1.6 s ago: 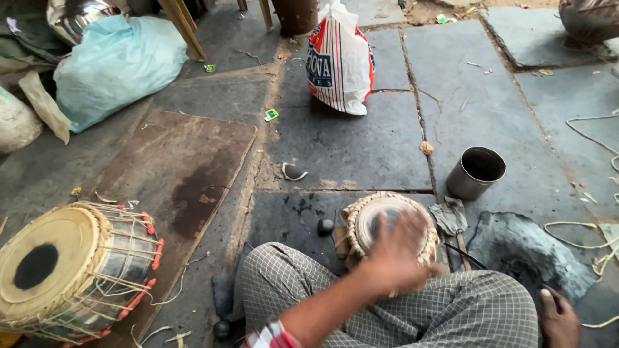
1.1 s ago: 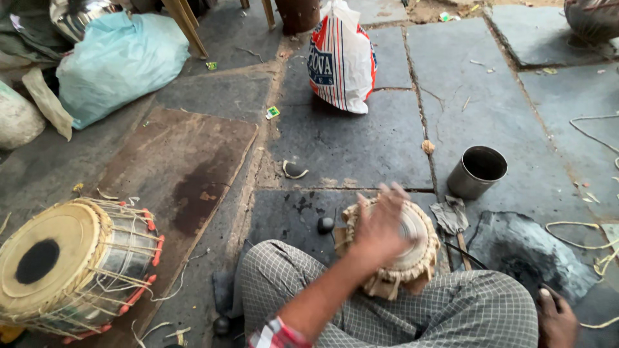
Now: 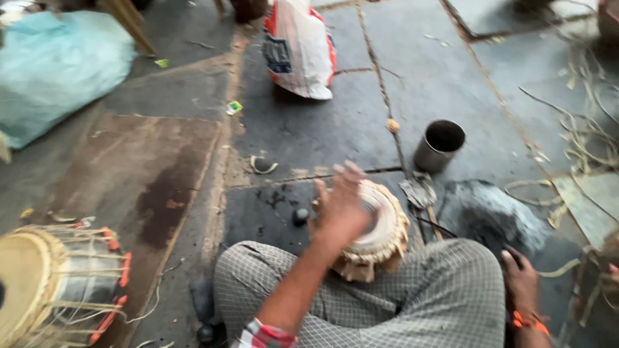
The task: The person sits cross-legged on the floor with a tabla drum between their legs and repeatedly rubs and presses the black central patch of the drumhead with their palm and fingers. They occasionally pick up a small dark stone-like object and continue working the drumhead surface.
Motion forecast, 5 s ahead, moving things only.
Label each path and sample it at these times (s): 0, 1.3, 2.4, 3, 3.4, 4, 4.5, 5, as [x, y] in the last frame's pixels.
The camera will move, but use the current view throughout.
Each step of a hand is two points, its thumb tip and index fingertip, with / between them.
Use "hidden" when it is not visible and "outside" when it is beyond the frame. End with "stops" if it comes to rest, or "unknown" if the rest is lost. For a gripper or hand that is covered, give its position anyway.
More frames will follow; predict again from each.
left hand: [390, 212]/[359, 170] [357, 207]/[341, 184] [366, 180]/[374, 178] [366, 179]/[374, 177] [365, 179]/[374, 177] [364, 180]/[372, 178] [355, 179]/[351, 161] [357, 174]/[366, 167]
right hand: [502, 242]/[504, 236] [540, 244]/[527, 236] [357, 259]/[355, 213] [358, 258]/[356, 216] [358, 258]/[355, 214] [358, 261]/[357, 215] [360, 245]/[359, 202] [359, 248]/[354, 205]

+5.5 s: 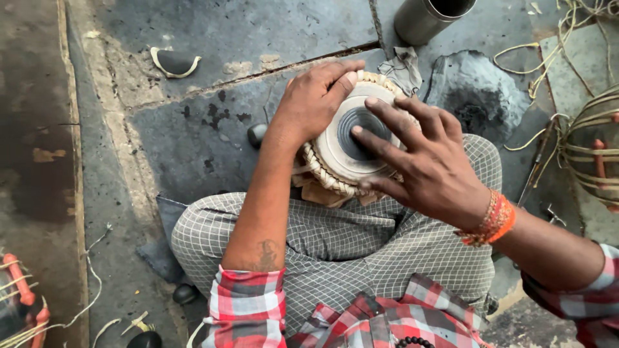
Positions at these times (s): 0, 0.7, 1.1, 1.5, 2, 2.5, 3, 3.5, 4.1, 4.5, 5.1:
left hand: [353, 79]/[362, 61] [355, 76]/[360, 61] [362, 82]/[371, 67] [357, 83]/[366, 70] [358, 82]/[366, 70] [357, 81]/[364, 71] [352, 81]/[361, 73] [356, 80]/[363, 69] [352, 82]/[360, 74] [349, 74]/[348, 49] [363, 86]/[369, 71]
right hand: [368, 191]/[362, 133] [373, 185]/[365, 135] [383, 185]/[373, 138] [382, 184]/[374, 138] [379, 189]/[371, 143] [378, 197]/[370, 146] [377, 187]/[376, 138] [383, 195]/[373, 144] [377, 189]/[373, 139] [390, 174]/[385, 121] [397, 181]/[394, 119]

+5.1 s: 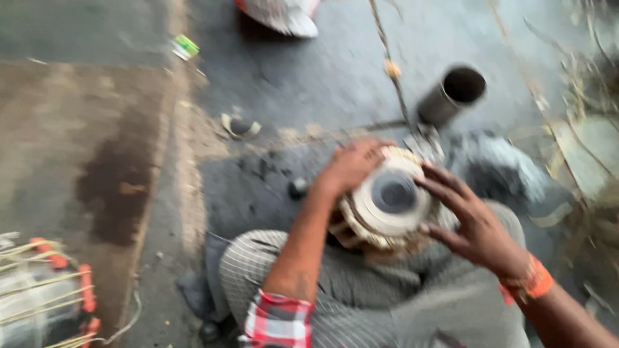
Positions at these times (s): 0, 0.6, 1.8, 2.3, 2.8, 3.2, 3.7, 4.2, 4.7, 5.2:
left hand: [389, 155]/[394, 144] [388, 156]/[393, 146] [385, 155]/[392, 146] [386, 155]/[393, 145] [384, 153]/[383, 148] [386, 152]/[392, 139] [383, 149]/[391, 143] [383, 151]/[391, 145] [384, 152]/[391, 146] [367, 156]/[367, 149]
right hand: [417, 232]/[413, 180] [402, 248]/[396, 199] [397, 247]/[391, 200] [397, 247]/[388, 201] [401, 236]/[399, 192] [405, 242]/[398, 195] [397, 247]/[390, 198] [394, 249]/[389, 200] [394, 244]/[390, 197] [404, 235]/[400, 192]

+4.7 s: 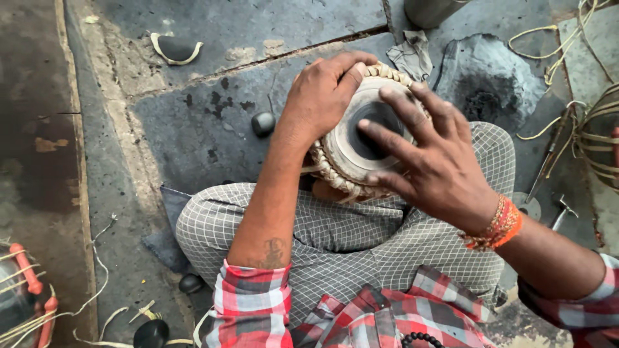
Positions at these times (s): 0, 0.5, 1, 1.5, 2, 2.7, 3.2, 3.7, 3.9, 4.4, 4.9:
left hand: [361, 68]/[371, 58] [339, 75]/[340, 65] [362, 70]/[371, 62] [362, 68]/[371, 63] [363, 68]/[372, 63] [344, 67]/[325, 56] [356, 65]/[364, 54] stops
right hand: [375, 185]/[370, 128] [387, 174]/[383, 122] [385, 193]/[370, 142] [387, 192]/[373, 140] [381, 195]/[366, 144] [402, 163]/[400, 115] [383, 177]/[384, 120] [373, 186]/[363, 132] [378, 178]/[372, 124] [376, 192]/[367, 134] [378, 177]/[380, 124]

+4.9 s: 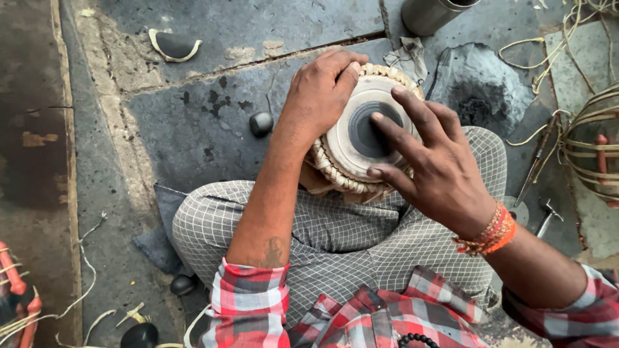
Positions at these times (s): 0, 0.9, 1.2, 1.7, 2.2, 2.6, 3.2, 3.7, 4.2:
left hand: [355, 65]/[363, 56] [355, 68]/[363, 61] [356, 67]/[362, 62] [355, 69]/[358, 63] [364, 70]/[361, 51] [365, 69]/[371, 60] [364, 74]/[374, 65] [367, 72]/[375, 63] [358, 74]/[370, 65]
right hand: [377, 176]/[381, 123] [381, 179]/[378, 124] [382, 198]/[367, 144] [377, 173]/[377, 123] [399, 153]/[401, 105] [414, 155]/[411, 111] [404, 187]/[397, 138] [384, 194]/[372, 145] [388, 201]/[380, 149]

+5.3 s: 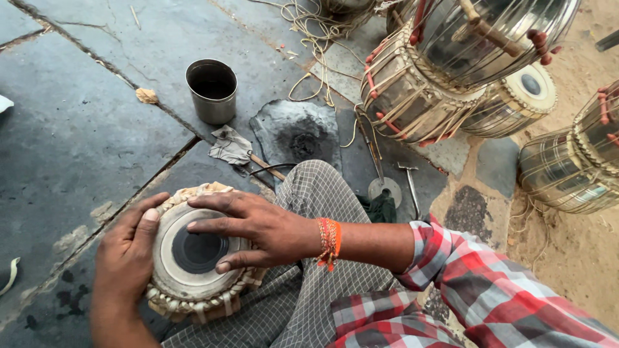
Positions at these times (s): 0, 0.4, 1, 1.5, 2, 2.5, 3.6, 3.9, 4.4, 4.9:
small tabla drum with braided rim: [201, 249] [207, 243] [210, 242] [211, 242] [211, 242] [208, 245] [212, 242] [213, 243] [209, 236] [207, 239]
left hand: [154, 210]/[162, 196] [154, 208]/[168, 193] [158, 204]/[167, 190] [158, 205]/[168, 191] [155, 204]/[166, 191] [158, 204]/[157, 184] [158, 203]/[168, 190] [159, 204]/[169, 190] [147, 206]/[135, 198] [153, 203]/[162, 190]
right hand: [222, 272]/[191, 229] [239, 266]/[201, 229] [244, 285]/[197, 256] [244, 286]/[197, 253] [236, 275]/[195, 242] [244, 284]/[201, 248] [241, 289]/[192, 260] [239, 276]/[191, 249] [232, 272]/[192, 236] [234, 285]/[189, 252]

